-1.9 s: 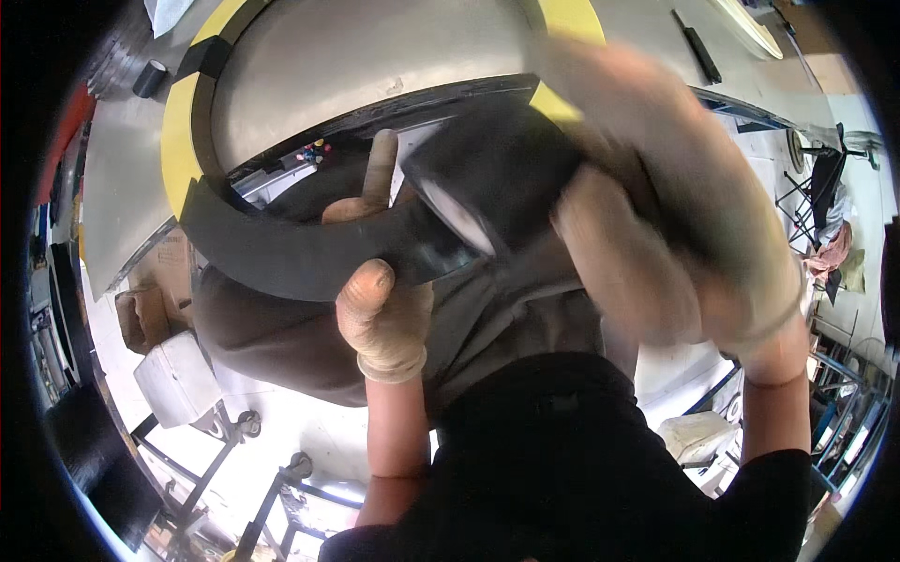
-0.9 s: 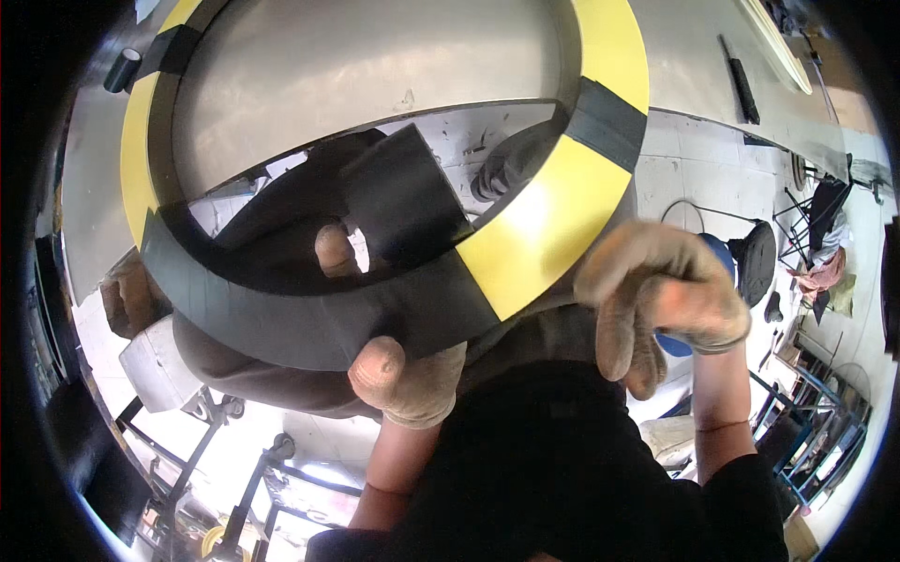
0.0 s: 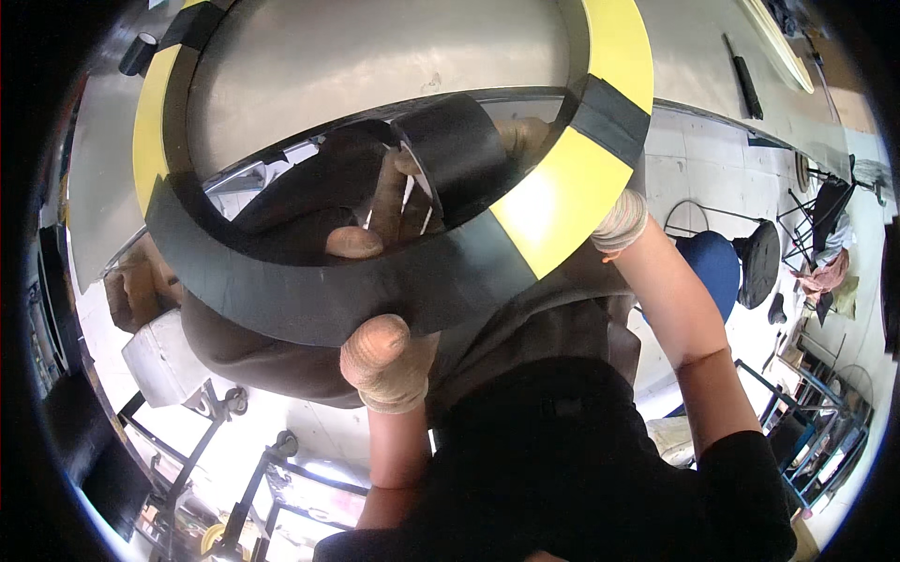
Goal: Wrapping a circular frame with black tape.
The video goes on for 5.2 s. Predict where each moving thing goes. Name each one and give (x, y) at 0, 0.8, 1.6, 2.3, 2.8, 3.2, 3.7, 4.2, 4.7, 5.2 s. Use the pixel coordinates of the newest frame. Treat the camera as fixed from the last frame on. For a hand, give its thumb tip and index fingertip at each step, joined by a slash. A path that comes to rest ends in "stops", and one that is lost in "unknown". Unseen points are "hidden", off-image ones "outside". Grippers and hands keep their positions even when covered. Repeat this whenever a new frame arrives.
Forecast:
yellow ring frame partly wrapped in black tape: (368, 292) (398, 302) (411, 278) (417, 282) (417, 275) (406, 292) (387, 326) (388, 292) (382, 296) (396, 284)
wide roll of black tape: (450, 152) (489, 182) (590, 367) (510, 164) (632, 315) (486, 148) (482, 202) (479, 185) (476, 168) (563, 194)
left hand: (398, 340)/(363, 230) (444, 352)/(386, 185) (439, 316)/(454, 198) (517, 308)/(456, 175) (483, 296)/(470, 177) (473, 326)/(443, 203) (439, 370)/(421, 245) (425, 335)/(401, 201) (455, 350)/(411, 197) (467, 307)/(422, 189)
right hand: (510, 208)/(491, 160) (664, 125)/(604, 137) (591, 401)/(546, 373) (657, 296)/(597, 264) (613, 388)/(566, 320) (533, 218)/(518, 183) (663, 235)/(546, 217) (516, 334)/(503, 301) (603, 248)/(549, 220) (681, 252)/(562, 176)

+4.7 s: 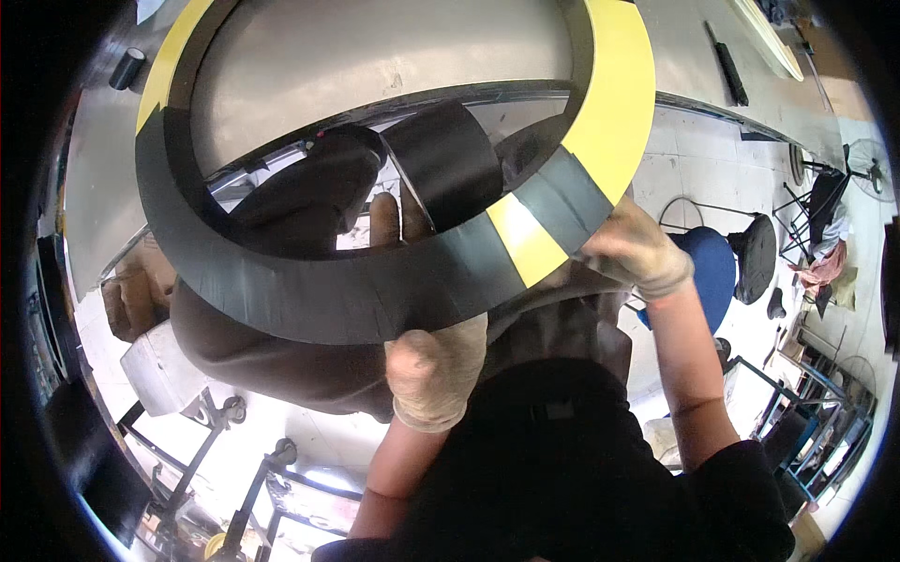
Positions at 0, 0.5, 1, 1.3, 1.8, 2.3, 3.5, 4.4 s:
yellow ring frame partly wrapped in black tape: (352, 295) (362, 281) (363, 285) (350, 318) (322, 283) (343, 299) (390, 295) (392, 255)
wide roll of black tape: (442, 163) (494, 170) (433, 157) (429, 184) (405, 156) (461, 156) (456, 162) (487, 148)
left hand: (417, 346)/(384, 197) (431, 302)/(390, 188) (408, 320)/(383, 199) (406, 358)/(364, 236) (358, 336)/(349, 210) (361, 352)/(358, 211) (456, 319)/(410, 203) (430, 297)/(416, 188)
right hand: (582, 241)/(527, 216) (639, 225)/(502, 155) (496, 202)/(486, 180) (578, 203)/(521, 191) (518, 131)/(358, 110) (513, 218)/(502, 187) (527, 212)/(512, 174) (642, 182)/(588, 203)

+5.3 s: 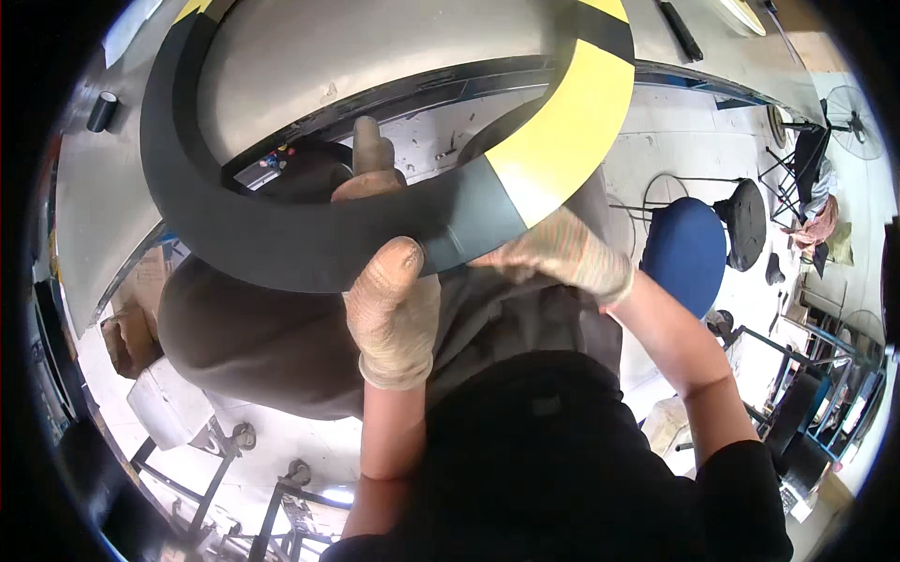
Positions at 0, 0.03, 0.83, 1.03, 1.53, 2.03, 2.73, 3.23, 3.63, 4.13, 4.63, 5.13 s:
yellow ring frame partly wrapped in black tape: (359, 239) (355, 238) (358, 278) (362, 277) (364, 278) (364, 269) (358, 277) (302, 273) (296, 275) (301, 277) (309, 278) (314, 281)
wide roll of black tape: (457, 157) (458, 157) (411, 143) (584, 327) (451, 134) (454, 109) (433, 146) (347, 162) (288, 197) (402, 155) (374, 141) (510, 302)
left hand: (405, 255)/(382, 164) (403, 258)/(380, 168) (425, 267)/(446, 185) (428, 282)/(403, 184) (435, 286)/(409, 192) (423, 278)/(391, 187) (373, 307)/(387, 183) (312, 297)/(317, 210) (325, 293)/(321, 202) (333, 302)/(323, 205) (361, 277)/(353, 187) (374, 287)/(345, 198)
right hand: (477, 252)/(476, 235) (474, 219)/(463, 194) (478, 109)/(405, 131) (598, 380)/(534, 334) (538, 152)/(504, 143) (548, 34)/(413, 100) (524, 172)/(494, 143) (591, 149)/(541, 212) (464, 312)/(323, 155) (449, 231)/(436, 188) (657, 125)/(530, 131) (515, 351)/(503, 339)

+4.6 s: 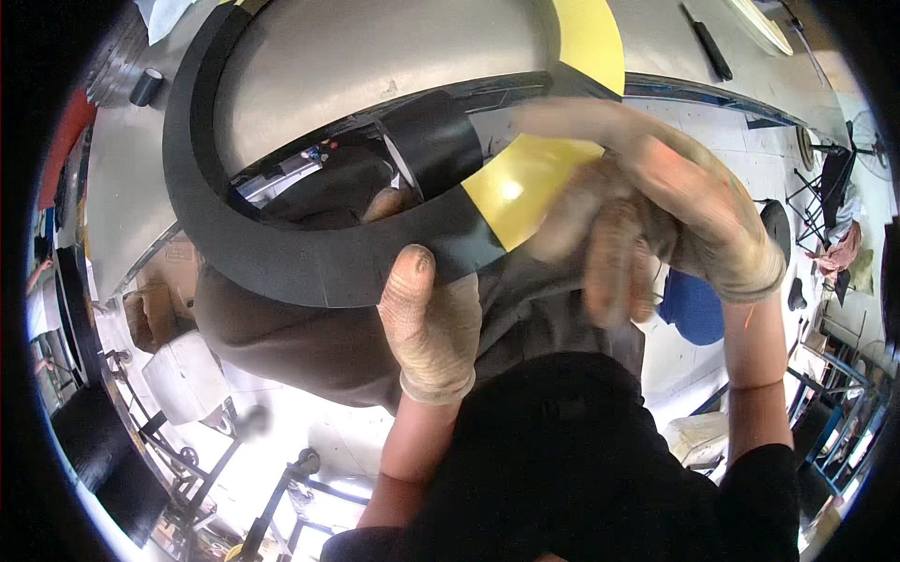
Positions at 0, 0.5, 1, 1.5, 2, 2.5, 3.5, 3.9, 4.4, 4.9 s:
yellow ring frame partly wrapped in black tape: (359, 263) (366, 265) (360, 270) (379, 241) (343, 268) (367, 260) (325, 218) (305, 230) stops
wide roll of black tape: (430, 140) (547, 300) (464, 158) (452, 143) (445, 140) (445, 139) (412, 133) (387, 133) stops
left hand: (413, 264)/(404, 182) (427, 273)/(400, 191) (429, 269)/(412, 215) (418, 243)/(422, 202) (408, 264)/(390, 200) (408, 270)/(393, 201) (342, 282)/(376, 187) (305, 272)/(356, 188) (323, 282)/(362, 187) (346, 257)/(352, 191)
right hand: (688, 145)/(578, 143) (550, 344)/(536, 336) (508, 185)/(475, 155) (601, 311)/(564, 266) outside (585, 174)/(525, 69) (658, 170)/(608, 173) (630, 188)/(600, 188) (564, 196)/(534, 193) (601, 173)/(558, 148)

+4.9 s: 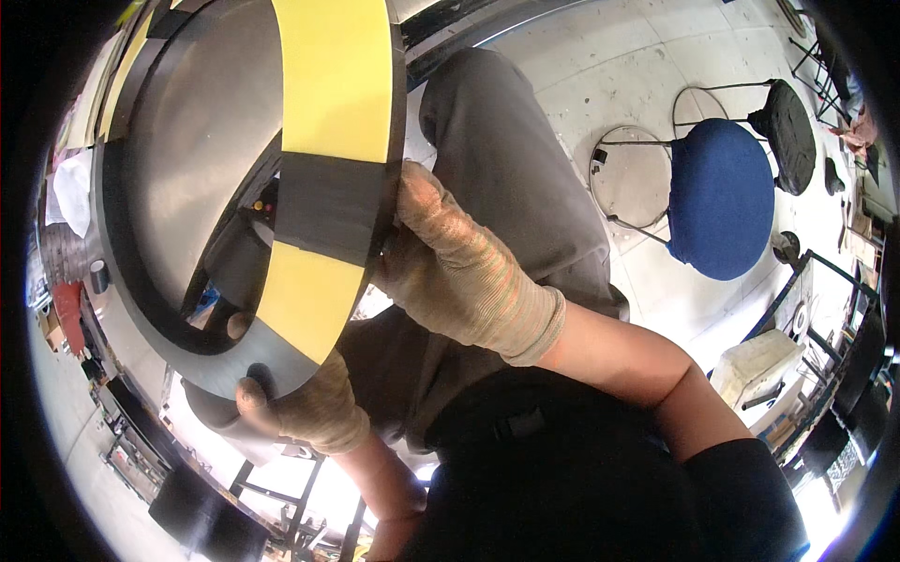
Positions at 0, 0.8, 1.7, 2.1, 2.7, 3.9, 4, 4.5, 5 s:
yellow ring frame partly wrapped in black tape: (214, 374) (227, 373) (257, 356) (250, 362) (247, 373) (243, 406) (249, 394) (257, 387) (263, 386)
wide roll of black tape: (236, 256) (256, 250) (212, 285) (210, 287) (335, 229) (421, 400) (460, 344) (338, 185) (222, 279)
left hand: (239, 389)/(239, 315) (247, 390)/(236, 314) (274, 366)/(261, 283) (262, 379)/(258, 273) (267, 395)/(247, 299) (285, 440)/(236, 346) (288, 410)/(250, 316) (274, 416)/(254, 284) (312, 387)/(249, 263)
right hand: (417, 202)/(365, 191) (430, 241)/(371, 212) (158, 218)/(234, 281) (155, 263)/(220, 282) (384, 276)/(358, 236) (409, 477)/(435, 415) (442, 393)/(467, 372) (420, 174)/(390, 150) (219, 323)/(251, 268)

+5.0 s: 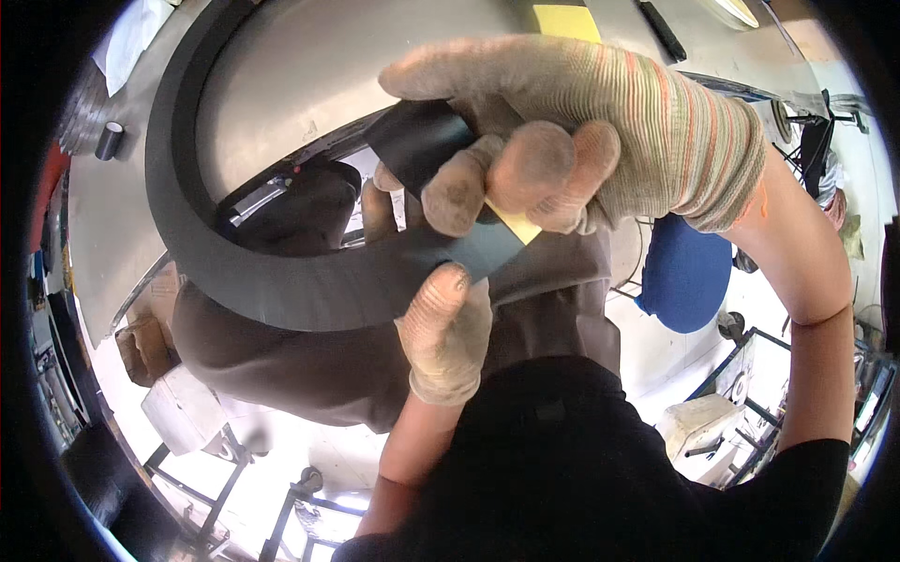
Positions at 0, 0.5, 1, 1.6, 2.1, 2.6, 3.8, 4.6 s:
yellow ring frame partly wrapped in black tape: (352, 288) (327, 299) (335, 305) (315, 290) (320, 295) (310, 296) (300, 313) (314, 299)
wide roll of black tape: (419, 140) (438, 205) (410, 179) (483, 300) (407, 160) (350, 142) (362, 192) (393, 170)
left hand: (462, 278)/(377, 164) (376, 314)/(361, 197) (392, 316)/(376, 219) (370, 303)/(337, 208) (359, 310)/(350, 206) (349, 305)/(337, 221) (387, 307)/(366, 205) (347, 320)/(335, 234)
right hand: (469, 154)/(405, 161) (461, 267)/(458, 244) (664, 208)/(582, 207) (470, 343)/(484, 327) (497, 211)/(464, 184) (349, 60)/(319, 171) (364, 115)/(352, 192) (486, 181)/(458, 178)

